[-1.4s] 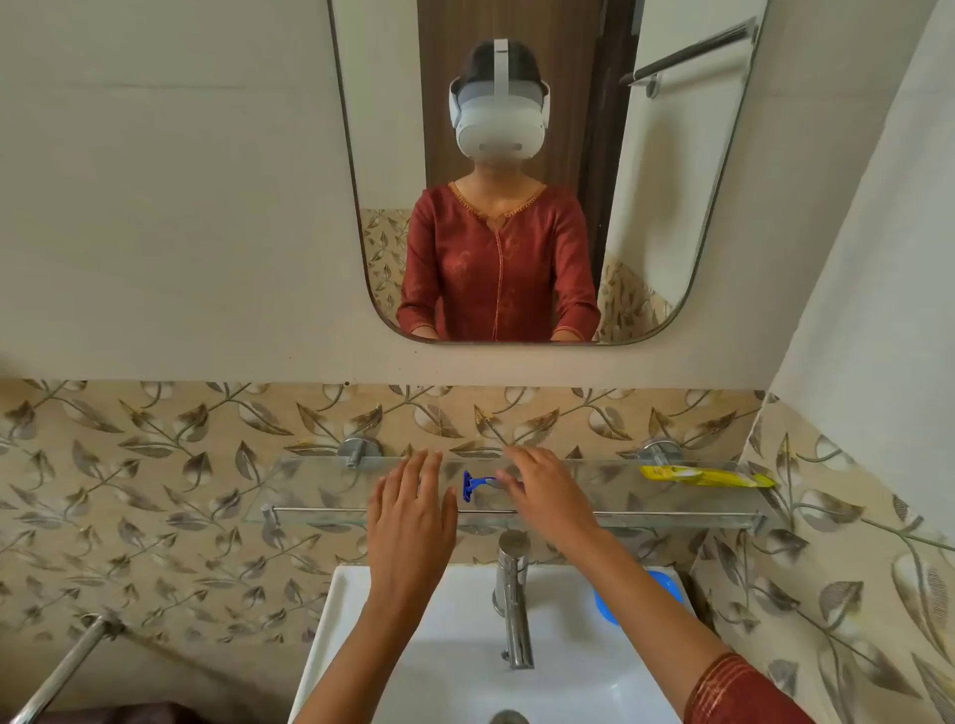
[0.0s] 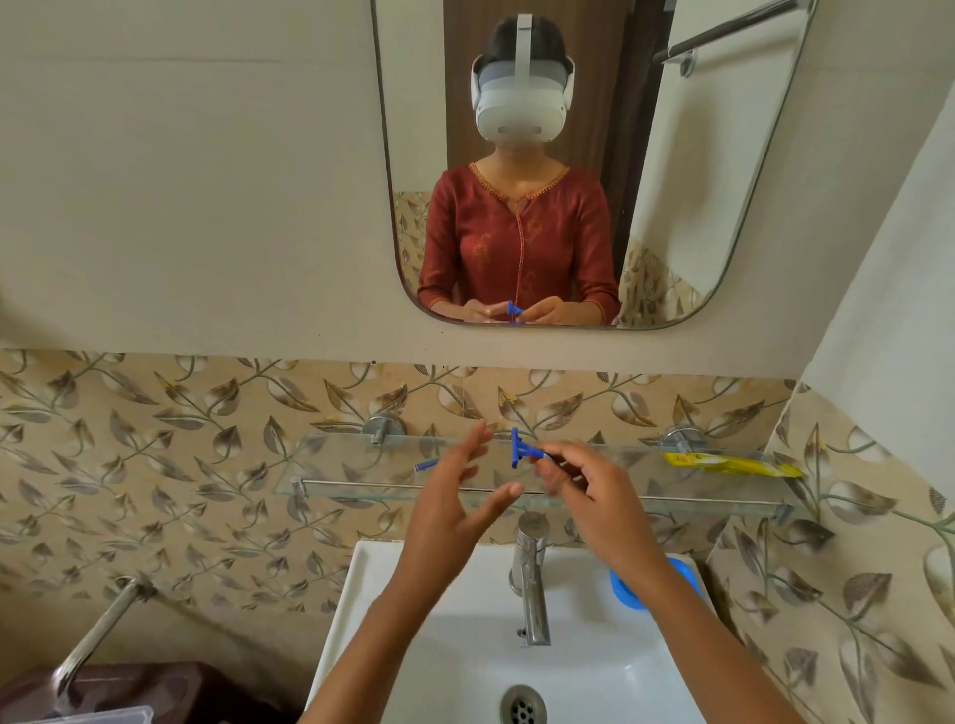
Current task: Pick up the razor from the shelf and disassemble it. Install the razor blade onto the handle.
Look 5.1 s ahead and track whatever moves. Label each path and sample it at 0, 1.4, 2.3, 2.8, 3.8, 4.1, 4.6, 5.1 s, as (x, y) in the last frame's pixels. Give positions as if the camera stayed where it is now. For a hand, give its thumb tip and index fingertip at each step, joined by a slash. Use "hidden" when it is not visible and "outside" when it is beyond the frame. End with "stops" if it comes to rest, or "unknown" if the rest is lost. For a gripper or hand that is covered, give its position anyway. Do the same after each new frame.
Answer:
blue and grey razor handle: (555, 460) (555, 488) (559, 500) (556, 485) (556, 486) (552, 485) (571, 451) (600, 461)
blue razor blade cartridge: (515, 448) (518, 466) (530, 473) (533, 460) (529, 460) (520, 456) (495, 437) (484, 453)
left hand: (527, 488)/(498, 420) (531, 493)/(535, 443) (537, 489)/(539, 451) (543, 490)/(538, 451) (525, 487)/(534, 450) (519, 485)/(526, 445) (512, 462)/(500, 425) (497, 472)/(476, 432)
right hand: (534, 459)/(524, 445) (526, 476)/(514, 459) (528, 481)/(514, 485) (533, 477)/(516, 460) (526, 469)/(514, 454) (518, 465)/(507, 455) (549, 440)/(544, 418) (580, 458)/(574, 434)

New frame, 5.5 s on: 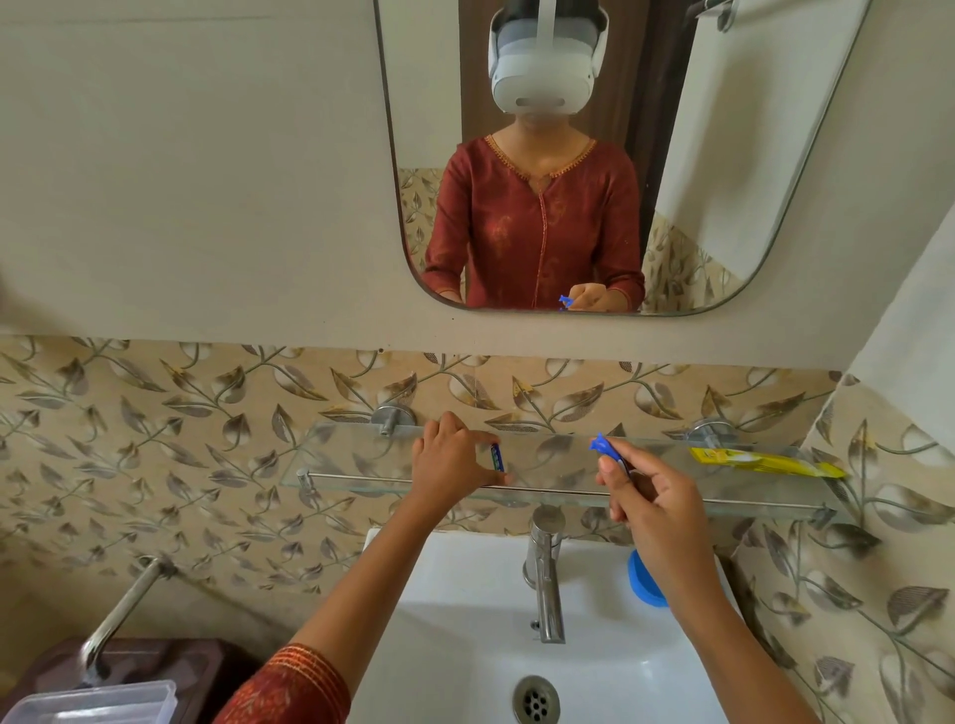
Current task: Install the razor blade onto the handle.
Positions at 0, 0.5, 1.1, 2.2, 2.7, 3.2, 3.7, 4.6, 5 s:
blue and grey razor handle: (621, 461) (604, 460) (571, 469) (564, 494) (561, 488) stops
blue razor blade cartridge: (441, 461) (441, 461) (443, 432) (511, 485) (506, 485) (501, 483) (502, 492) stops
left hand: (514, 473)/(494, 426) (437, 439)/(435, 417) (449, 419)/(456, 409) (520, 524)/(534, 449) (506, 519)/(530, 457) (499, 512)/(524, 455) (500, 519)/(524, 467) (496, 509)/(524, 460) (504, 510)/(527, 461)
right hand: (600, 458)/(598, 434) (585, 456)/(583, 434) (550, 468)/(542, 440) (531, 490)/(525, 470) (519, 485)/(514, 458) (511, 484)/(513, 462) (512, 492)/(517, 485) (514, 488)/(513, 475) (510, 485)/(513, 472)

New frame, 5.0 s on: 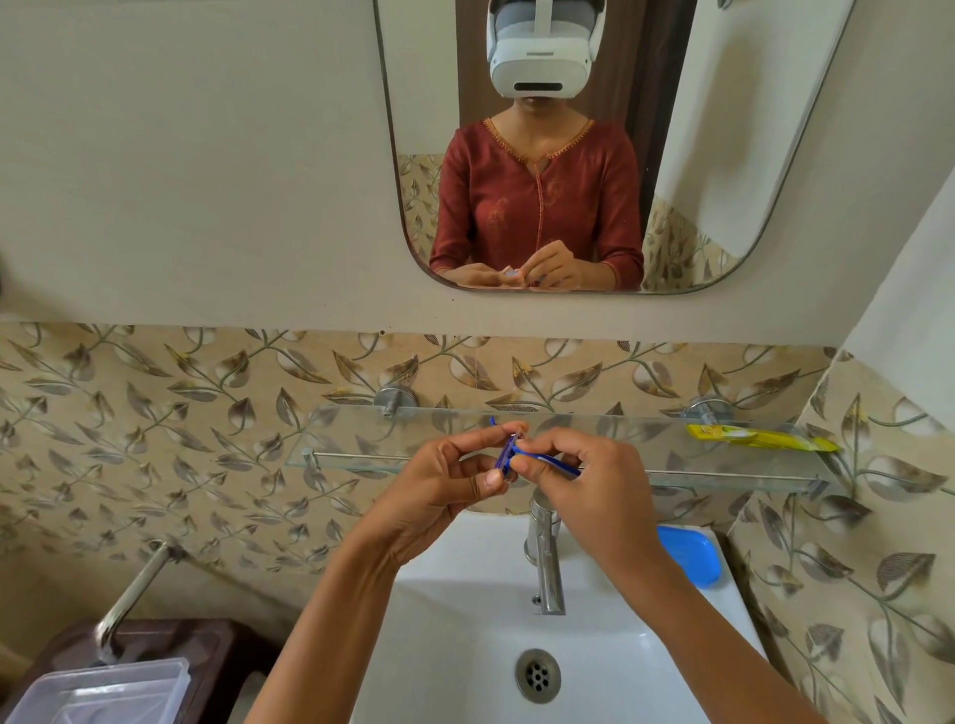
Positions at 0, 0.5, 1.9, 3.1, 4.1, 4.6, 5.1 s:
right hand: (510, 457)/(513, 445) (514, 459)/(517, 449) (516, 454)/(512, 439) (508, 456)/(510, 444) (516, 462)/(515, 457) (529, 460)/(521, 456) (508, 457)/(514, 464)

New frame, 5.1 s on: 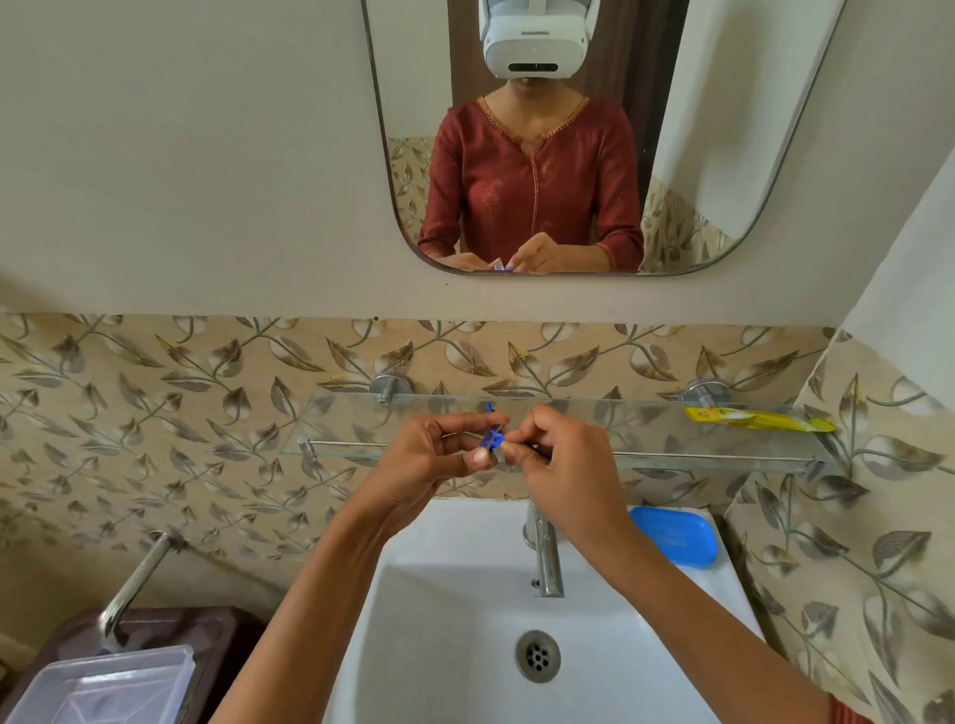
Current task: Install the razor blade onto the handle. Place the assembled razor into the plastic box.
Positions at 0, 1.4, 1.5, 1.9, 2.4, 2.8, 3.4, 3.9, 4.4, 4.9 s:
blue and grey razor handle: (534, 448) (562, 400) (558, 407) (554, 416) (541, 417) (578, 425) (578, 425) (578, 425) hidden hidden
blue razor blade cartridge: (489, 408) (489, 408) (489, 408) (489, 408) (489, 408) (488, 405) (482, 399) (275, 502) outside outside
blue razor blade cartridge: (491, 440) (528, 401) (523, 408) (518, 419) (515, 418) (511, 422) (505, 429) (498, 435) hidden hidden
left hand: (493, 460)/(509, 423) (453, 411)/(463, 386) (451, 426)/(463, 404) (460, 479)/(478, 463) (463, 480)/(481, 464) (466, 476)/(485, 460) (449, 432)/(459, 409) (286, 554)/(292, 519) outside outside
right hand: (506, 443)/(512, 450) (545, 406)/(541, 395) (540, 413)/(538, 401) (534, 422)/(532, 410) (518, 401)/(522, 391) (476, 415)/(502, 405) (493, 398)/(498, 403) (314, 485)/(316, 485) outside outside

